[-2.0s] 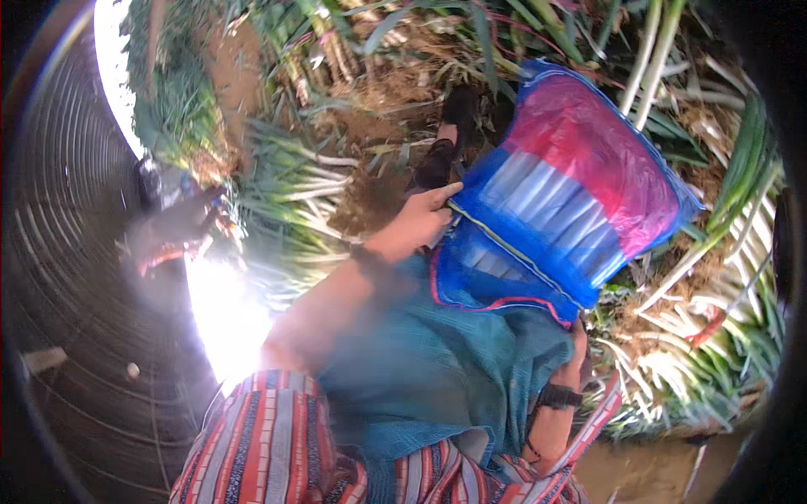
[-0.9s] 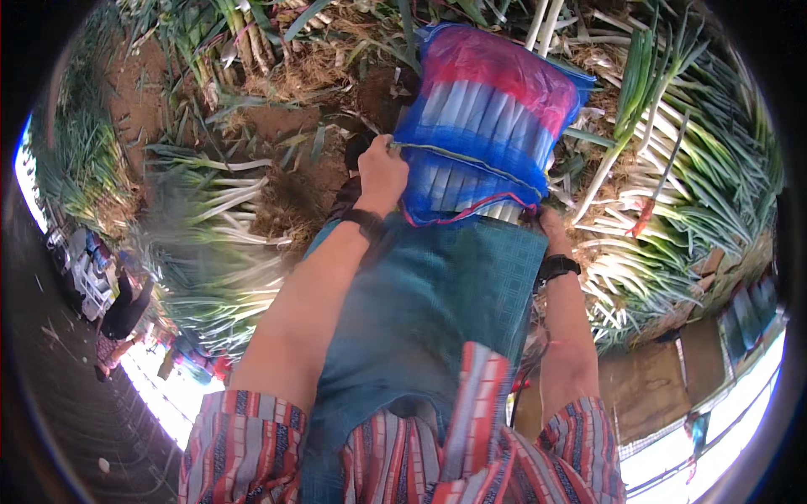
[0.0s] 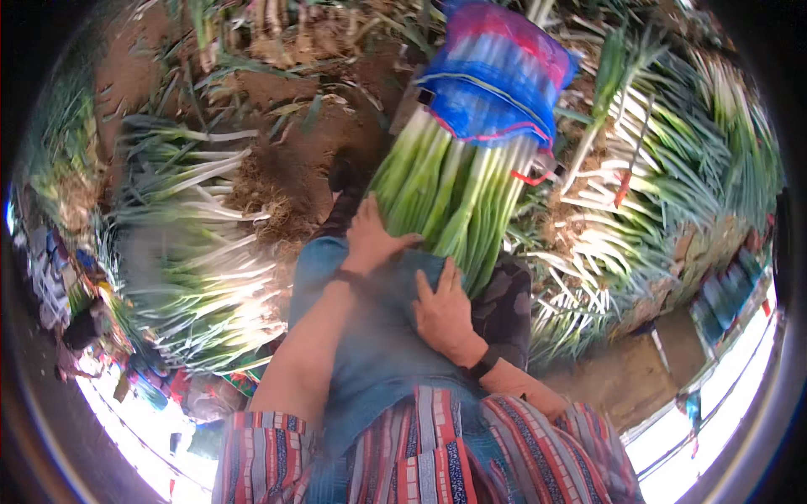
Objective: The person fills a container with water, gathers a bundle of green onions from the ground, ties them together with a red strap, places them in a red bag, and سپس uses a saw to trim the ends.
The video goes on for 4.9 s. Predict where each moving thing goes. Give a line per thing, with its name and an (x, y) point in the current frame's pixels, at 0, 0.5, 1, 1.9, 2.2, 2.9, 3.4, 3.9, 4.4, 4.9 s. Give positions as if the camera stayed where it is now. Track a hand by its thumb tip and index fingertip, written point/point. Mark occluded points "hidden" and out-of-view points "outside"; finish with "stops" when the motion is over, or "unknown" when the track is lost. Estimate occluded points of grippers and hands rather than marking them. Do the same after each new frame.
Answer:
bundle of green onions: (451, 183) (433, 184) (442, 173) (444, 173) (435, 176) (407, 168) (397, 174) (410, 166) (407, 171) (408, 179)
left hand: (413, 239)/(369, 193) (391, 233)/(351, 202) (385, 271)/(363, 245) (409, 277)/(355, 245) (391, 276)/(352, 239) (387, 286)/(340, 243) (374, 290)/(335, 254) (357, 279)/(330, 242) (374, 299)/(338, 265) (389, 309)/(344, 276)
right hand: (422, 302)/(428, 270) (495, 288)/(496, 279) (437, 222)/(473, 194) (423, 211)/(451, 182) (414, 253)/(469, 233) (408, 285)/(453, 267) (403, 302)/(445, 277) (402, 297)/(445, 275) (407, 304)/(447, 280) (506, 321)/(507, 320)

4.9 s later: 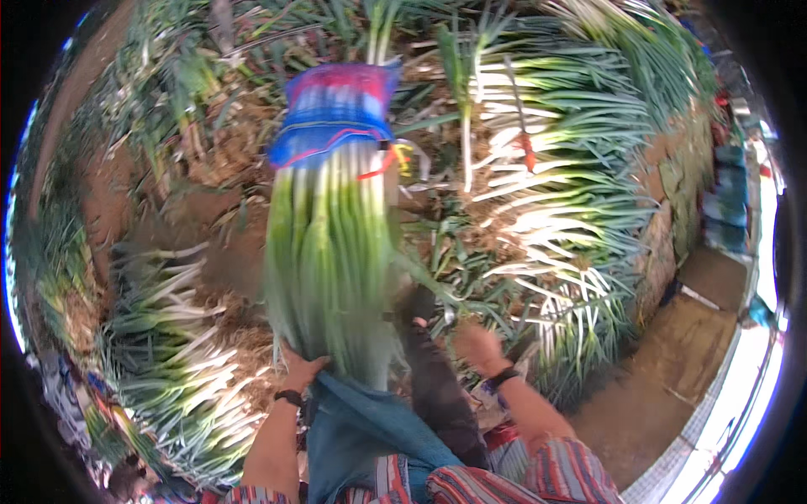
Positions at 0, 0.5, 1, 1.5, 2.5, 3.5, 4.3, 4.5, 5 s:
bundle of green onions: (328, 246) (327, 247) (321, 251) (329, 255) (294, 316) (315, 286) (312, 287) (309, 285) (316, 280)
long knife with red handle: (521, 116) (521, 116) (518, 133) (527, 156) (287, 386) (305, 377) (302, 376) (299, 372) (292, 364)
left hand: (324, 360)/(278, 338) (325, 368)/(277, 342) (319, 374)/(271, 348) (324, 363)/(271, 341) (326, 395)/(280, 382) (293, 347)/(285, 336) (326, 364)/(287, 345) (324, 359)/(288, 342) (322, 357)/(300, 346)
right hand: (458, 339)/(460, 337) (533, 189)/(545, 182) (521, 156)/(524, 149) (551, 198)/(547, 188) (420, 366)/(416, 352) (421, 369)/(427, 358) (415, 363)/(424, 354) (416, 360)/(422, 350) (398, 349)/(405, 336)

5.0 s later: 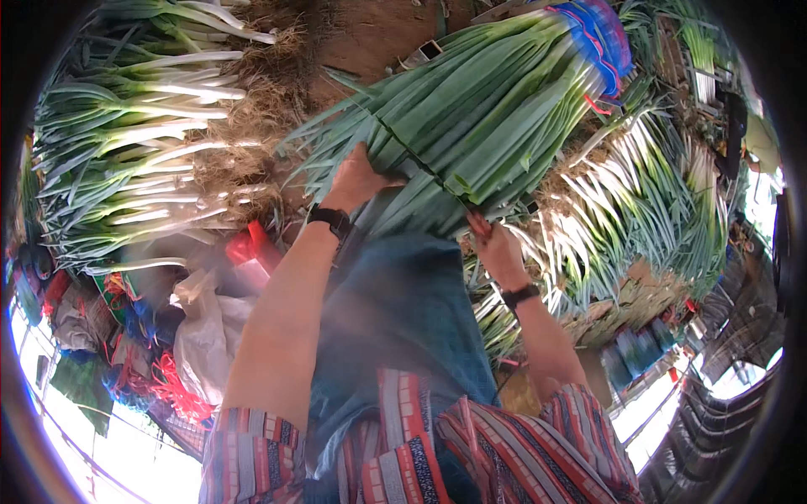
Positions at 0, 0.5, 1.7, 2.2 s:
bundle of green onions: (485, 113) (492, 101) (503, 114) (504, 112)
long knife with red handle: (429, 170) (434, 163) (434, 146) (432, 150)
left hand: (401, 182)/(366, 148) (381, 152)/(358, 135) (368, 115)/(367, 119) (375, 135)/(373, 128)
right hand: (479, 237)/(490, 231) (469, 228)/(467, 222) (475, 237)/(480, 227) (471, 228)/(478, 215)

